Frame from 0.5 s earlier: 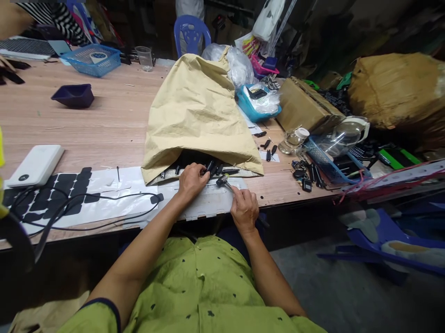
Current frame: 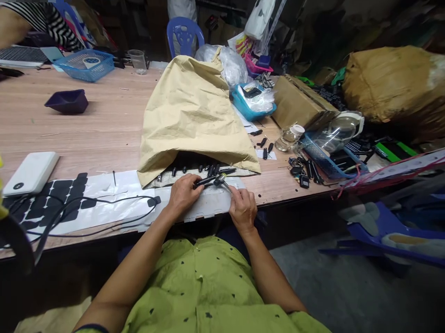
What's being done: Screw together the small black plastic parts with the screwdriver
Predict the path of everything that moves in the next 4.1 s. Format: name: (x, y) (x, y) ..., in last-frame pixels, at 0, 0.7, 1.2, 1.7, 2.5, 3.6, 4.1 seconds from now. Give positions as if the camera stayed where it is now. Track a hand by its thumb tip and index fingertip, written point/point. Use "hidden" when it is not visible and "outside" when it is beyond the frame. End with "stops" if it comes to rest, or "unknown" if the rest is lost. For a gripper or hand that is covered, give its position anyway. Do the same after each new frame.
small metal hammer: (227, 187) (223, 193) (217, 196) (233, 186) (229, 186) (234, 185) (226, 192)
black plastic part: (203, 182) (205, 189) (204, 190) (209, 198) hidden hidden hidden
black plastic part: (211, 171) (211, 171) (211, 171) (211, 171) (211, 171) (204, 191) (206, 191)
left hand: (200, 185)/(201, 181) (204, 191)/(206, 188) (204, 191)/(206, 189) (205, 202)/(207, 199) (206, 211)/(205, 207) (202, 194)/(205, 190) (203, 195)/(207, 190)
right hand: (234, 194)/(227, 186) (229, 201)/(221, 191) (224, 202)/(215, 193) (239, 192)/(234, 185) (236, 193)/(231, 186) (239, 193)/(232, 184) (231, 199)/(223, 191)

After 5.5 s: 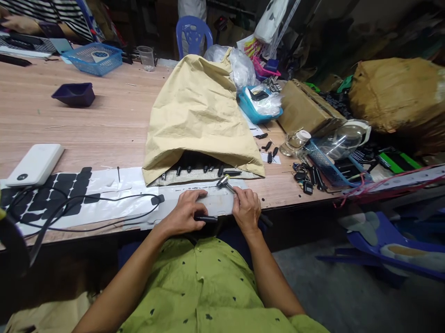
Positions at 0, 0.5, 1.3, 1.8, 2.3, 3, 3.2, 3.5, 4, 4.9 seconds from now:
small metal hammer: (230, 188) (229, 187) (226, 187) (226, 191) (222, 193) (235, 188) (233, 187) (233, 188) (229, 188) (227, 196)
black plastic part: (220, 171) (220, 171) (206, 182) (206, 187) (205, 188) (208, 191) (208, 212) hidden hidden hidden
black plastic part: (232, 173) (232, 173) (232, 173) (232, 173) (232, 173) (232, 173) (232, 173) (232, 173) (232, 173) (207, 188)
left hand: (200, 222)/(205, 218) (207, 201)/(208, 200) (201, 186)/(204, 182) (203, 190)/(207, 184) (203, 190)/(208, 185) (204, 195)/(208, 191) (201, 214)/(207, 210) (200, 227)/(205, 224) (209, 188)/(211, 186) (201, 189)/(206, 186)
right hand: (236, 195)/(231, 188) (235, 193)/(230, 187) (232, 193)/(228, 187) (233, 197)/(225, 190) (228, 199)/(219, 191) (240, 193)/(235, 187) (239, 194)/(235, 188) (239, 194)/(235, 188) (235, 195)/(231, 188) (234, 197)/(231, 197)

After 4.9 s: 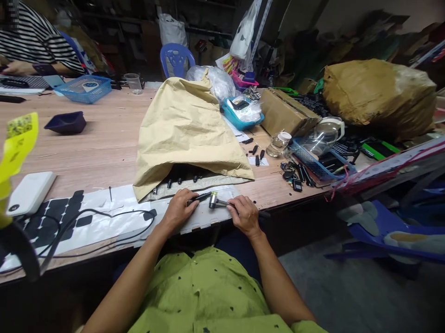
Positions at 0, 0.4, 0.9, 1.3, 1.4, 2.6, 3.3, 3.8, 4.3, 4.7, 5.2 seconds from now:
small metal hammer: (222, 203) (223, 198) (221, 200) (219, 198) (222, 192) (227, 190) (225, 190) (225, 191) (229, 196) (222, 202) (221, 200)
black plastic part: (155, 191) (155, 191) (155, 191) (155, 191) (155, 191) (155, 191) (155, 185) (198, 199) (202, 199) stops
left hand: (196, 199)/(201, 196) (199, 200)/(203, 196) (200, 201)/(204, 197) (201, 202)/(204, 197) (201, 202)/(204, 198) (177, 200)/(179, 202) (159, 184)/(156, 188) (196, 201)/(195, 200) (203, 200)/(204, 196) stops
right hand: (229, 204)/(226, 204) (229, 202)/(223, 202) (225, 204)/(218, 202) (224, 201)/(219, 199) (227, 197)/(224, 196) (231, 194)/(229, 193) (229, 194)/(228, 193) (229, 194)/(227, 193) (233, 199)/(227, 197) (227, 205)/(221, 203) (226, 202)/(220, 201)

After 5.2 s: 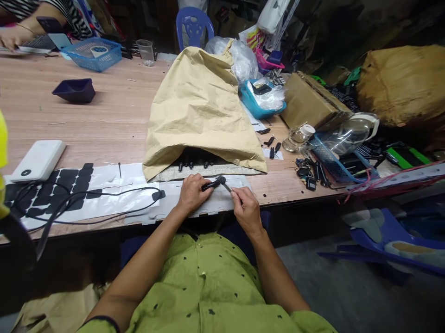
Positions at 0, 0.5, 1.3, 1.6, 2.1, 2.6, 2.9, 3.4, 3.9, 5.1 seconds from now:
small metal hammer: (228, 189) (233, 181) (233, 181) (231, 180) (230, 180) (233, 185) (229, 190) (221, 192) (232, 180) (232, 179)
black plastic part: (206, 165) (206, 165) (206, 165) (205, 160) (204, 177) (208, 186) (207, 186) (206, 187) (208, 190) hidden
left hand: (210, 188)/(211, 184) (210, 197)/(211, 193) (214, 188)/(215, 186) (216, 162)/(213, 162) (203, 181)/(202, 179) (206, 188)/(208, 184) (207, 188)/(209, 184) (207, 188)/(210, 185) (208, 192)/(207, 190) (212, 190)/(209, 188)
right hand: (233, 192)/(226, 189) (237, 185)/(236, 182) (237, 185)/(236, 182) (236, 184)/(234, 182) (235, 184)/(233, 183) (237, 189)/(231, 187) (234, 194)/(227, 193) (227, 195)/(220, 194) (237, 182)/(235, 181) (236, 183)/(234, 182)

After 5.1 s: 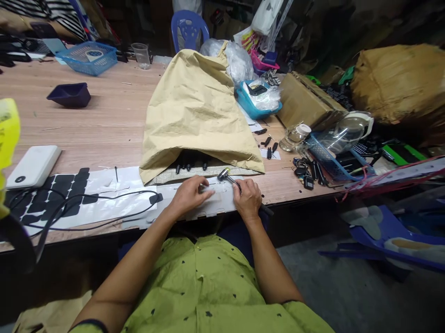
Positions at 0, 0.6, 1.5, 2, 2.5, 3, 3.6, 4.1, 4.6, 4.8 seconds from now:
small metal hammer: (231, 180) (230, 181) (227, 191) (221, 193) (230, 179) stops
black plastic part: (204, 166) (205, 179) (206, 189) (205, 189) (208, 188) (210, 226) hidden hidden hidden hidden
black plastic part: (177, 168) (177, 168) (177, 168) (177, 168) (177, 168) (177, 168) (180, 166) (181, 165) (173, 181) (190, 192)
left hand: (211, 192)/(208, 189) (202, 183)/(201, 182) (205, 192)/(206, 189) (204, 192)/(207, 189) (205, 193)/(207, 189) (206, 227)/(211, 223) (192, 179)/(191, 176) (182, 168)/(182, 164) (172, 185)/(174, 177) (188, 197)/(194, 189)
right hand: (235, 184)/(233, 182) (233, 186)/(232, 183) (232, 196)/(225, 194) (226, 198)/(219, 196) (234, 183)/(231, 182) (232, 183)/(231, 181) (227, 182)/(227, 180) (229, 183)/(228, 182) stops

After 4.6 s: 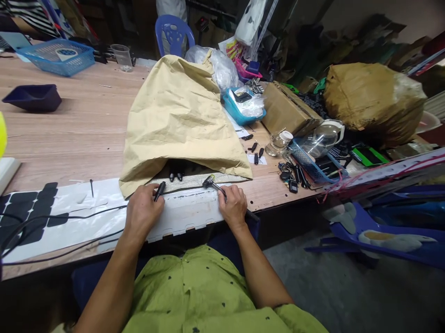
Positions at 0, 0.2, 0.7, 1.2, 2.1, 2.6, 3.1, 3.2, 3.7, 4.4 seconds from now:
small metal hammer: (217, 188) (217, 186) (224, 198) (220, 202) (219, 194) (218, 190) (217, 191) (216, 191) (215, 190) (212, 204)
black plastic part: (159, 191) (178, 203) (197, 201) (196, 200) (196, 201) hidden hidden hidden hidden hidden
black plastic part: (172, 177) (172, 177) (172, 177) (172, 177) (172, 177) (172, 177) (172, 177) (171, 177) (189, 193) (193, 199)
left hand: (159, 195)/(161, 186) (177, 207)/(182, 198) (196, 203)/(199, 197) (197, 202)/(199, 198) (196, 205)/(199, 200) (192, 246)/(194, 242) (178, 188)/(180, 187) (174, 179)/(173, 177) (185, 198)/(190, 193) (195, 201)/(198, 198)
right hand: (220, 191)/(219, 189) (221, 190)/(219, 189) (227, 203)/(222, 202) (223, 208)/(216, 199) (224, 199)/(216, 192) (224, 194)/(220, 189) (222, 194)/(218, 190) (222, 194)/(217, 190) (222, 194)/(217, 189) (216, 207)/(209, 199)

